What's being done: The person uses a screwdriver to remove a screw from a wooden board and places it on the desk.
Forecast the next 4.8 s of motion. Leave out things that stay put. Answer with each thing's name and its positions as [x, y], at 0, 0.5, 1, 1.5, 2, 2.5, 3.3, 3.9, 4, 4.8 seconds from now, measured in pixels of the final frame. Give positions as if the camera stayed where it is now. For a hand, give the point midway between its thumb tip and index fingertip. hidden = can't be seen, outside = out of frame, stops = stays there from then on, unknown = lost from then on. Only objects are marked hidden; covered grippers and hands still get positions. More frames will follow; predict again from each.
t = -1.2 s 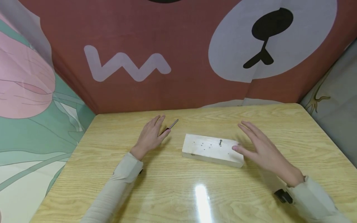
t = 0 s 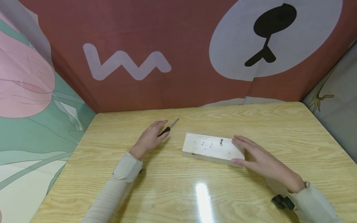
black-handled screwdriver: [167, 130] [167, 130] [167, 131] [167, 131] [168, 131] [168, 128] [170, 125] [173, 123] [173, 122] [178, 121]
left hand: [170, 127] [170, 130] [169, 133] [167, 133] [166, 135] [166, 131] [168, 127] [170, 125] [171, 125] [175, 120]

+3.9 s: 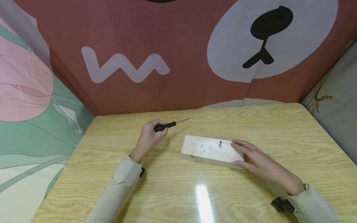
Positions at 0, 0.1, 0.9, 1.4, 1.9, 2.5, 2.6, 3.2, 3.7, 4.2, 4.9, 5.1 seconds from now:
black-handled screwdriver: [171, 125] [172, 124] [176, 122] [179, 122] [185, 122] [192, 123] [194, 123] [206, 121] [213, 123] [217, 125] [223, 127] [223, 126]
left hand: [169, 127] [170, 127] [173, 122] [177, 121] [182, 120] [191, 120] [193, 120] [205, 115] [214, 115] [220, 118] [229, 120] [228, 120]

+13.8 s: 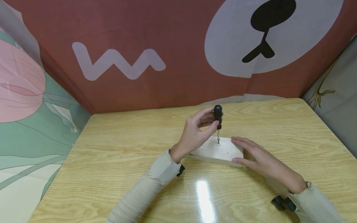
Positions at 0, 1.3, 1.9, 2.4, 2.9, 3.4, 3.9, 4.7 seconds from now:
black-handled screwdriver: [218, 123] [219, 124] [218, 126] [217, 126] [216, 124] [212, 121] [205, 121] [198, 120]
left hand: [220, 116] [222, 116] [222, 121] [224, 122] [221, 120] [215, 118] [207, 120] [193, 122]
right hand: [233, 149] [234, 149] [233, 149] [233, 149] [233, 150] [233, 149] [233, 149] [226, 143]

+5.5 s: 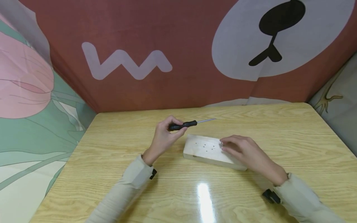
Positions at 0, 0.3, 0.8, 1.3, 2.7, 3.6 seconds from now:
black-handled screwdriver: [191, 124] [190, 124] [187, 124] [184, 125] [174, 125] [172, 131]
small metal screw: [221, 144] [222, 144] [224, 142] [225, 140] [252, 136] [253, 141]
left hand: [186, 128] [184, 128] [182, 129] [178, 129] [171, 126] [169, 132]
right hand: [223, 145] [223, 145] [223, 144] [226, 141] [254, 137] [255, 142]

